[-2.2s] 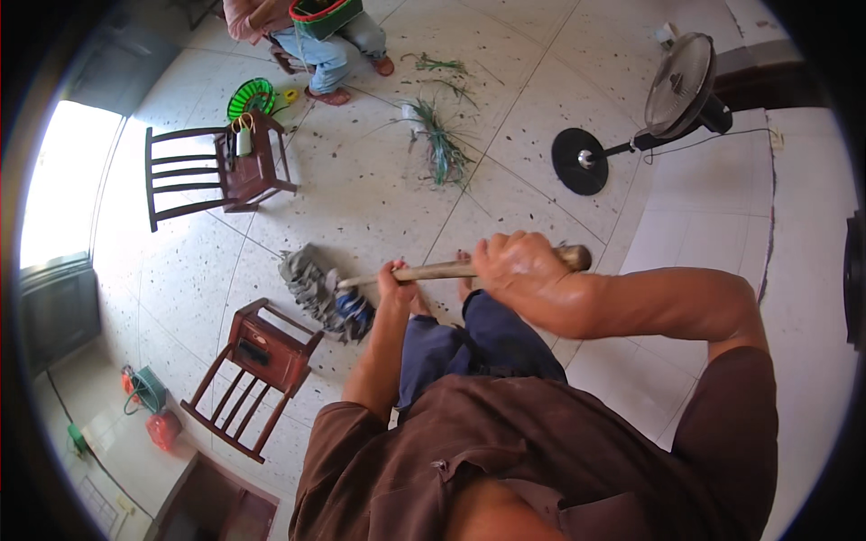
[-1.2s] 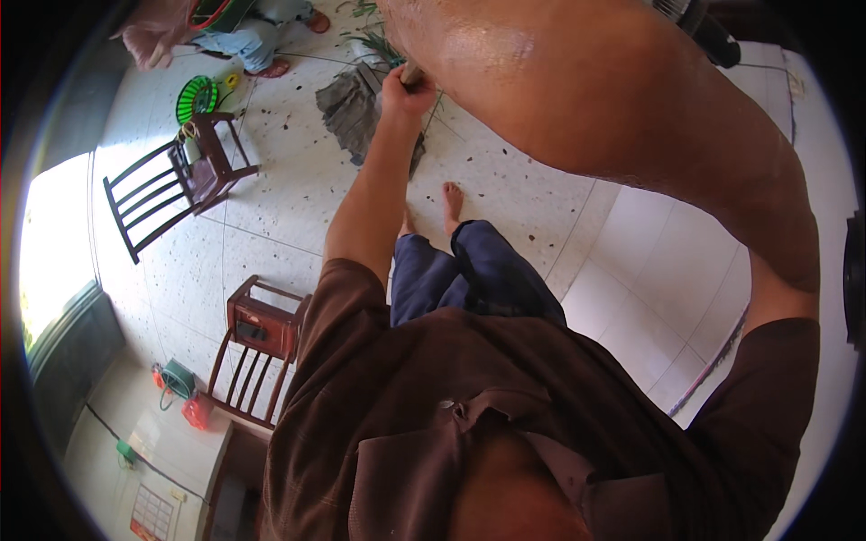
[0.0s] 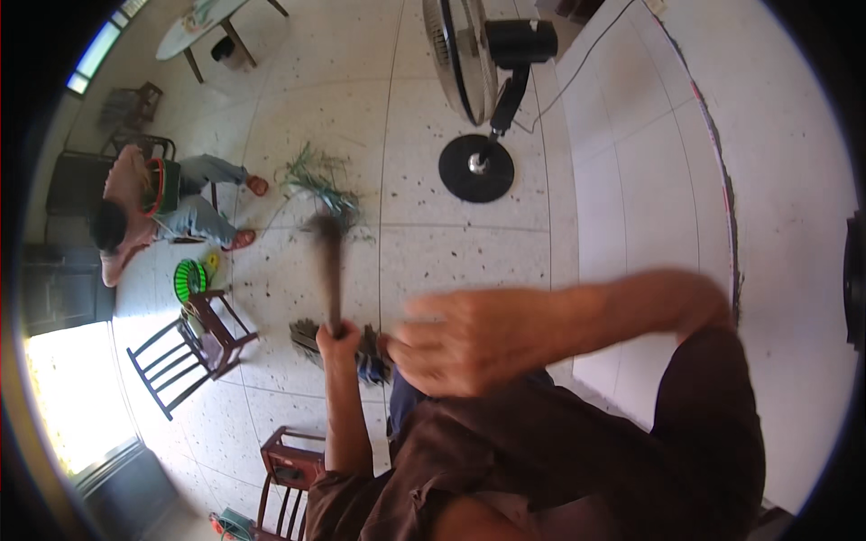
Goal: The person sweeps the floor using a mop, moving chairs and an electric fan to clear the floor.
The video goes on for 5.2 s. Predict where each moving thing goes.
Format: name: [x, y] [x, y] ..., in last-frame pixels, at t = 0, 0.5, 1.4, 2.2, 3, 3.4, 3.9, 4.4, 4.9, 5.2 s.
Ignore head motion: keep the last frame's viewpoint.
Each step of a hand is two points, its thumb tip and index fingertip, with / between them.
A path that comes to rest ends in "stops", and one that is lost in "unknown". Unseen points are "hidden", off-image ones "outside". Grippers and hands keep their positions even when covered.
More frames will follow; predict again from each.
wooden-handled rag mop: [336, 325] [342, 274] [312, 180] [316, 166] [313, 152] [305, 162] [316, 154] [308, 132] [308, 120] [315, 116]
black pedestal fan: [501, 84] [501, 84] [501, 84] [479, 90] [539, 105] [534, 111] [545, 84] [535, 35] [529, 16] [532, 8]
left hand: [327, 318]/[329, 319] [328, 256]/[332, 261] [297, 168]/[305, 166] [290, 185]/[311, 173] [291, 166]/[301, 161] [272, 178]/[283, 173] [274, 168]/[301, 162] [272, 141]/[299, 138] [268, 130]/[295, 125] [269, 127]/[285, 122]
right hand: [445, 365]/[434, 359] [559, 246]/[550, 239] [525, 93]/[514, 122] [517, 74]/[497, 76] [527, 113]/[517, 111] [555, 111]/[540, 111] [575, 95]/[554, 108] [556, 42]/[542, 55] [546, 23]/[534, 25] [551, 24]/[543, 30]

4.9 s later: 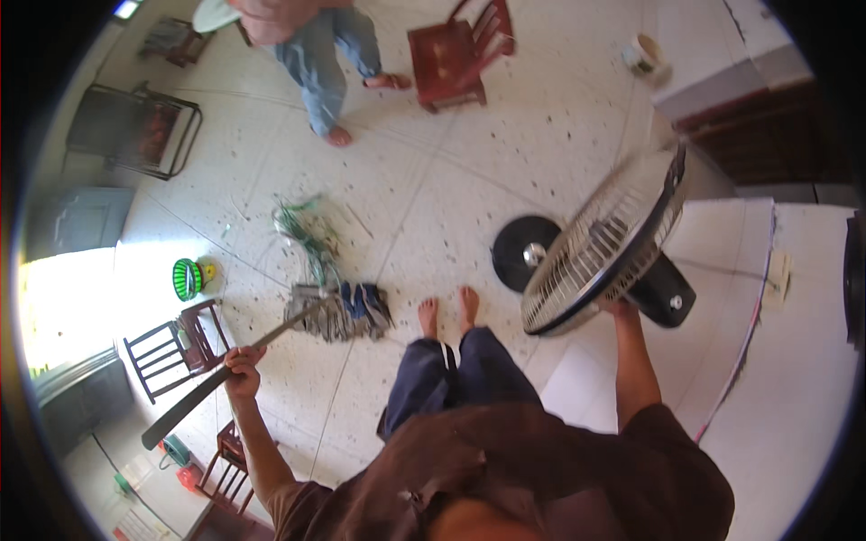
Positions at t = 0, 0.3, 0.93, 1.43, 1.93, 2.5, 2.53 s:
wooden-handled rag mop: [275, 334] [284, 324] [285, 323] [284, 330] [266, 347] [330, 403] [331, 407]
black pedestal fan: [602, 264] [621, 240] [624, 250] [636, 251] [621, 271] stops
left hand: [235, 350]/[260, 347] [236, 343]/[250, 339] [231, 337]/[262, 338] [231, 342]/[260, 340] [251, 339]/[263, 337] [371, 376]/[395, 376] [377, 388]/[402, 388]
right hand: [623, 263]/[608, 258] [632, 258]/[616, 259] [621, 283]/[596, 278] [627, 280]/[597, 279] [621, 298]/[604, 285] [388, 418]/[394, 425] [400, 429]/[408, 437]

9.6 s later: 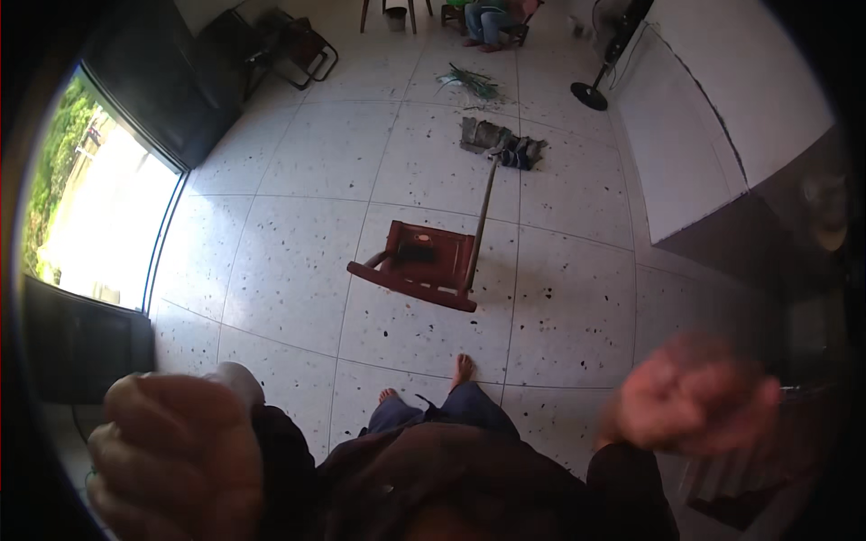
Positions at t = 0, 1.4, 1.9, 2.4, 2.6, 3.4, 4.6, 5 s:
wooden-handled rag mop: [489, 193] [513, 131] [529, 122] [504, 123] [499, 123] [473, 59] [460, 19] [460, 16]
red wooden chair with a dark phone on its seat: [422, 262] [418, 265] [386, 217] [343, 168] [331, 146] [341, 64] [421, 19] [421, 25]
left hand: [186, 466]/[187, 442] [412, 300]/[409, 302] [361, 254]/[354, 256] [319, 192]/[313, 195] [308, 164]/[302, 166] [321, 63]/[318, 64] [408, 7]/[408, 9] [407, 14]/[409, 15]
right hand: [660, 382]/[700, 358] [552, 172]/[545, 174] [563, 144]/[553, 148] [534, 149]/[531, 157] [529, 155]/[525, 162] [502, 68]/[507, 64] [449, 20]/[445, 19] [437, 11]/[435, 11]

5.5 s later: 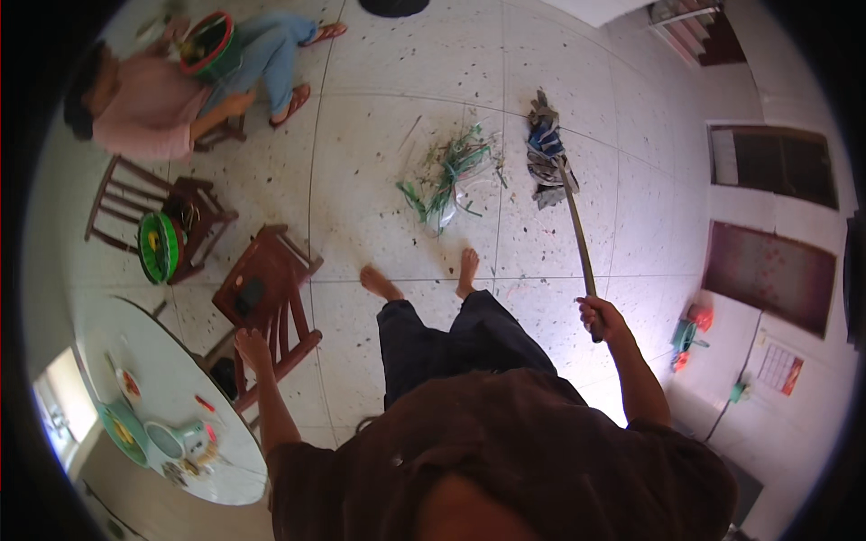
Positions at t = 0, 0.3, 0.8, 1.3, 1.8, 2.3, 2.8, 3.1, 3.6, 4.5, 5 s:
wooden-handled rag mop: [571, 210] [618, 209] [635, 231] [598, 144] [582, 85] [582, 171] [578, 214] [582, 234] [606, 181] [640, 190] [630, 284]
left hand: [254, 332]/[247, 331] [385, 271]/[382, 263] [616, 243]/[616, 255] [610, 171]/[603, 174] [570, 104]/[565, 111] [558, 185]/[555, 194] [573, 259]/[569, 266] [579, 263]/[575, 272] [597, 199]/[594, 202] [624, 222]/[616, 227] [585, 304]/[581, 305]
right hand: [587, 295]/[580, 299] [634, 286]/[628, 288] [681, 409]/[677, 405] [603, 351]/[607, 348] [596, 149]/[595, 155] [637, 302]/[634, 308] [590, 416]/[590, 418] [565, 448]/[565, 450] [599, 368]/[600, 367] [660, 262]/[656, 273] [675, 366]/[667, 378]

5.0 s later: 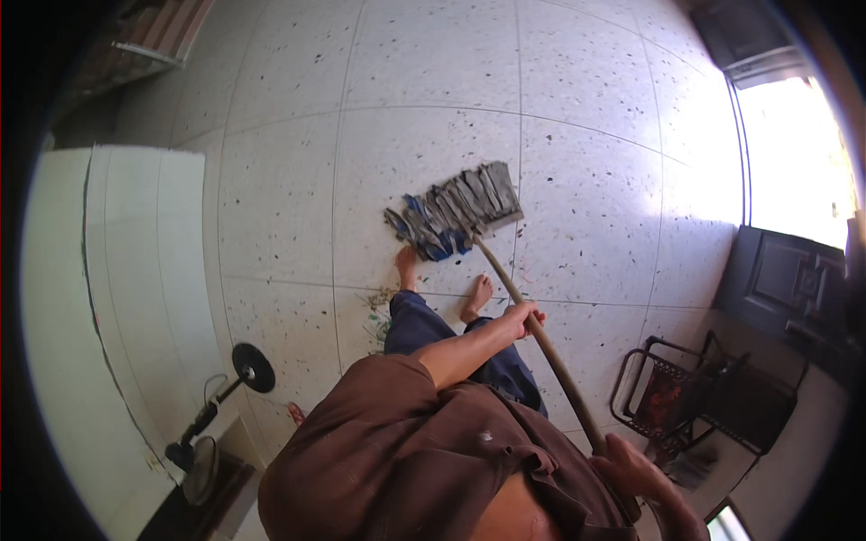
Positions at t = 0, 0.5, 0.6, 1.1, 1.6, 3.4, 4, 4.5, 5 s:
wooden-handled rag mop: [511, 288] [584, 286] [589, 246] [480, 53] [478, 100] [594, 214] [581, 242] [451, 360] [349, 441]
left hand: [538, 302]/[537, 310] [592, 304]/[591, 309] [594, 267]/[593, 272] [472, 60]/[471, 72] [464, 114]/[461, 113] [590, 173]/[582, 180] [558, 240]/[540, 250] [441, 332]/[423, 335] [388, 372]/[384, 374]
right hand: [596, 457]/[612, 451] [683, 521]/[686, 500] [690, 509]/[698, 485] [489, 127]/[499, 138] [448, 156]/[485, 129] [465, 430]/[474, 430] [556, 320]/[562, 321] [336, 491]/[341, 487] [175, 526]/[179, 520]

